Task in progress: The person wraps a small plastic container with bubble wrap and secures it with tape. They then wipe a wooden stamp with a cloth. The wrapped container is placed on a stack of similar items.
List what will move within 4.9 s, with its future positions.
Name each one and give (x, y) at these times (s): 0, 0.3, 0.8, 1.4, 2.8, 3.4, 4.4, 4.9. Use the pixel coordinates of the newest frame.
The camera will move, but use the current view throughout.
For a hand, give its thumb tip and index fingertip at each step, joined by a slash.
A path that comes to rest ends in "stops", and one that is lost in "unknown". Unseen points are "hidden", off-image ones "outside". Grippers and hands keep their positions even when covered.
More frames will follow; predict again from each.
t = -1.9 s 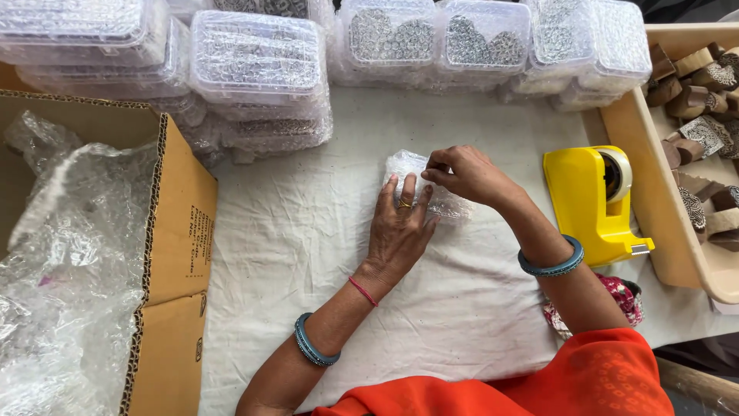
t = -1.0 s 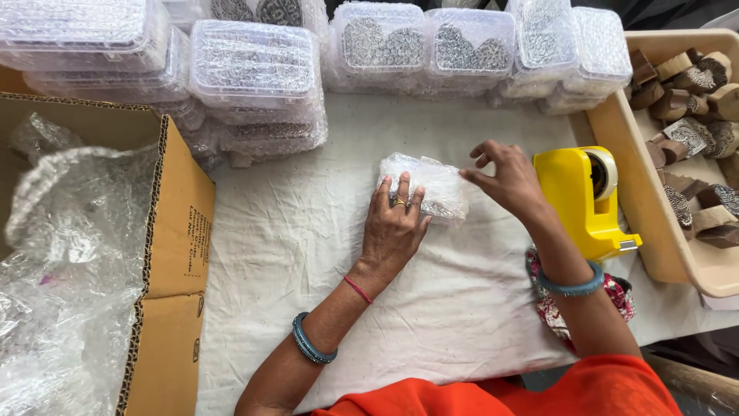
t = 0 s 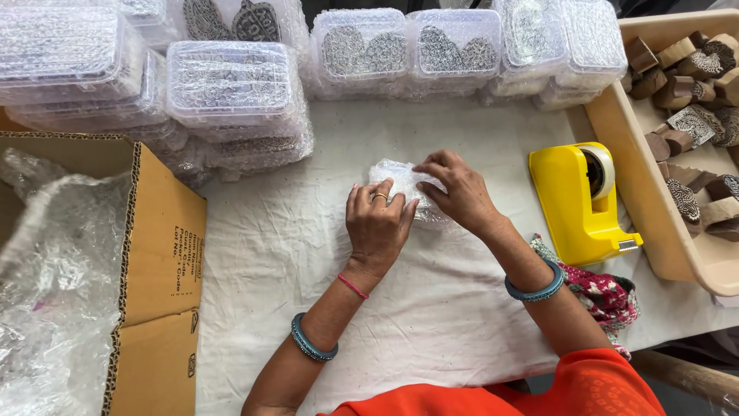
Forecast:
left hand: (417, 204)/(399, 199) (415, 202)/(398, 200) (415, 204)/(406, 181) stops
right hand: (419, 186)/(417, 170) (418, 182)/(417, 172) (413, 175)/(419, 166) (573, 193)/(572, 182) (626, 274)/(621, 278) (513, 214)/(514, 218) (415, 171)/(420, 165) (422, 167)/(421, 165)

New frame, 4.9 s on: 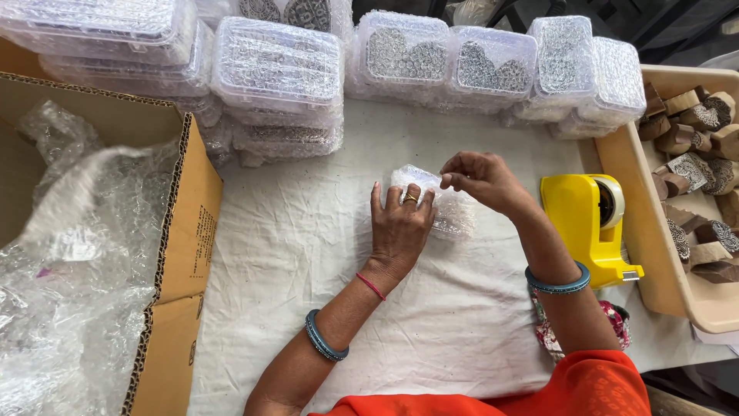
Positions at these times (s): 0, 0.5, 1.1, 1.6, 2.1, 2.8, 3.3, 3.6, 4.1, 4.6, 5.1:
left hand: (433, 210)/(429, 188) (433, 210)/(428, 190) (419, 210)/(431, 183) (419, 209)/(430, 187) (418, 213)/(430, 188) (431, 209)/(430, 189) (431, 209)/(430, 187) (429, 208)/(429, 186) stops
right hand: (446, 176)/(444, 174) (439, 183)/(436, 176) (436, 188)/(431, 178) (438, 179)/(438, 175) (430, 170)/(441, 156) (431, 162)/(439, 166) (436, 171)/(436, 166) (440, 157)/(440, 155) (426, 164)/(440, 168) (433, 170)/(440, 168) (429, 168)/(433, 165)

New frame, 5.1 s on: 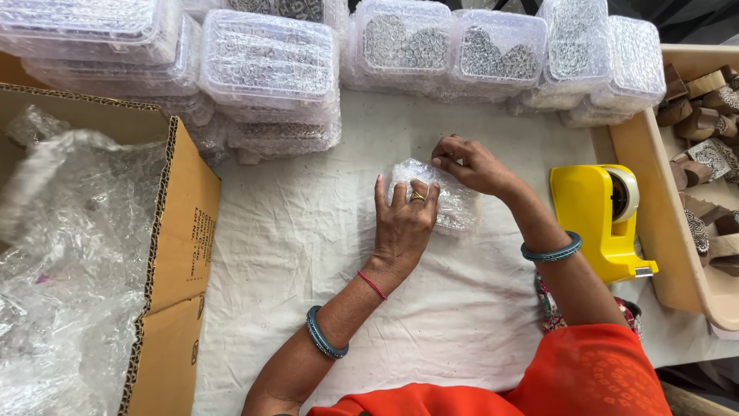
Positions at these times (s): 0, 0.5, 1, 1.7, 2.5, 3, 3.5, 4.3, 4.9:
strip of clear tape: hidden hidden hidden hidden hidden hidden (652, 248) (620, 300) (421, 198)
left hand: (428, 205)/(433, 184) (435, 209)/(435, 185) (424, 193)/(427, 170) (422, 222)/(414, 176) (430, 206)/(433, 194) (434, 210)/(439, 193) (432, 215)/(434, 173) (432, 212)/(430, 167) (432, 212)/(424, 163)
right hand: (434, 163)/(439, 160) (435, 161)/(436, 153) (473, 217)/(476, 193) (450, 227)/(453, 190) (449, 227)/(452, 192) (659, 269)/(655, 261) (672, 277)/(667, 282) (637, 299)/(637, 296) (425, 198)/(428, 195)

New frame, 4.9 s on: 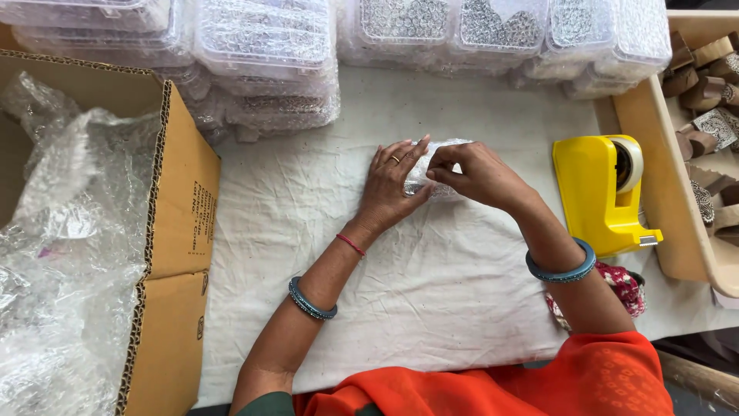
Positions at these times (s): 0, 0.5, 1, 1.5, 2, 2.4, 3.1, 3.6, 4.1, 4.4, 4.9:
bubble-wrapped plastic container: (434, 169) (436, 168) (441, 165) (426, 165) (432, 154) (423, 156) (424, 162) (423, 167) (415, 152) (388, 144) outside
left hand: (437, 188)/(427, 138) (439, 191)/(430, 138) (436, 187)/(433, 139) (390, 161)/(377, 142) (387, 137)/(403, 130) (389, 122)/(395, 107) (375, 140)/(379, 121) (371, 158)/(378, 139) (387, 162)/(383, 136) (349, 150)/(350, 124) (271, 107)/(194, 68)
right hand: (430, 173)/(432, 170) (422, 173)/(432, 168) (446, 176)/(476, 145) (480, 156)/(481, 150) (471, 186)/(479, 152) (455, 157)/(472, 118) (446, 189)/(477, 136) (446, 181)/(462, 146) (446, 179)/(454, 131) (417, 204)/(436, 112) (306, 46)/outside

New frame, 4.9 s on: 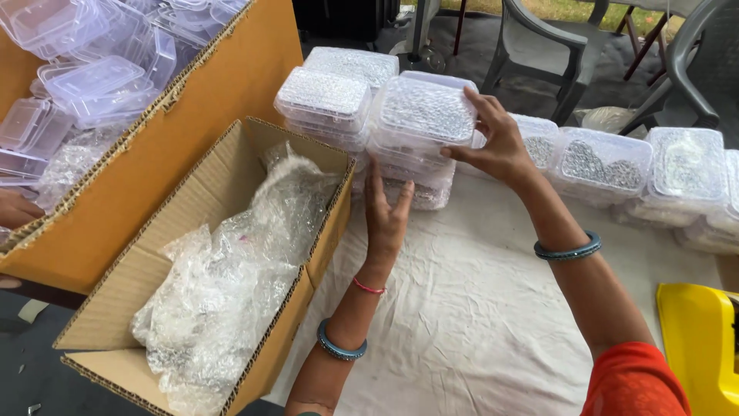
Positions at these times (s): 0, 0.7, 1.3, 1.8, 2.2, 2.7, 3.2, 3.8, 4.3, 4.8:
round carved wooden stamp: outside outside outside outside outside outside outside outside (611, 334) (530, 276)
left hand: (409, 183)/(372, 153) (417, 192)/(385, 162) (425, 229)/(400, 194) (445, 264)/(436, 238) (442, 263)/(435, 239) (460, 275)/(461, 251) (498, 260)/(499, 248) (500, 263)/(505, 252) (594, 386)/(606, 301) (539, 299)/(525, 244)
right hand: (443, 154)/(465, 88) (444, 156)/(463, 91) (433, 156)/(462, 89) (431, 151)/(467, 86) (476, 165)/(508, 118) (607, 366)/(620, 377) outside outside (639, 350)/(600, 331) outside

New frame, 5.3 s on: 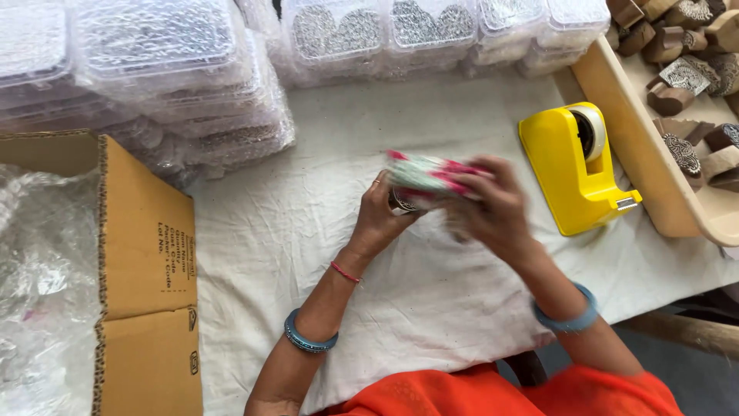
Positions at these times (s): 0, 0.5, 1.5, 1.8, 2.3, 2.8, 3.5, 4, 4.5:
red floral cloth: (436, 185) (420, 191) (446, 237) (436, 216) (439, 203) (439, 193) (423, 234) (415, 207) (432, 200)
round carved wooden stamp: (403, 199) (384, 196) (436, 213) (430, 196) (452, 207) (439, 196) (419, 191) (404, 201) (400, 196)
left hand: (425, 212)/(407, 165) (401, 188)/(388, 159) (443, 244)/(441, 187) (431, 235)/(418, 162) (445, 229)/(433, 181) (445, 222)/(416, 170) (425, 207)/(395, 167) (415, 208)/(398, 168) (417, 205)/(392, 165)
right hand: (457, 197)/(456, 176) (393, 193)/(407, 184) (434, 193)/(419, 194) (451, 178)/(413, 183) (455, 176)/(439, 172) (454, 173)/(434, 172) (440, 188)/(416, 191) (422, 198)/(416, 176) (449, 186)/(442, 171)

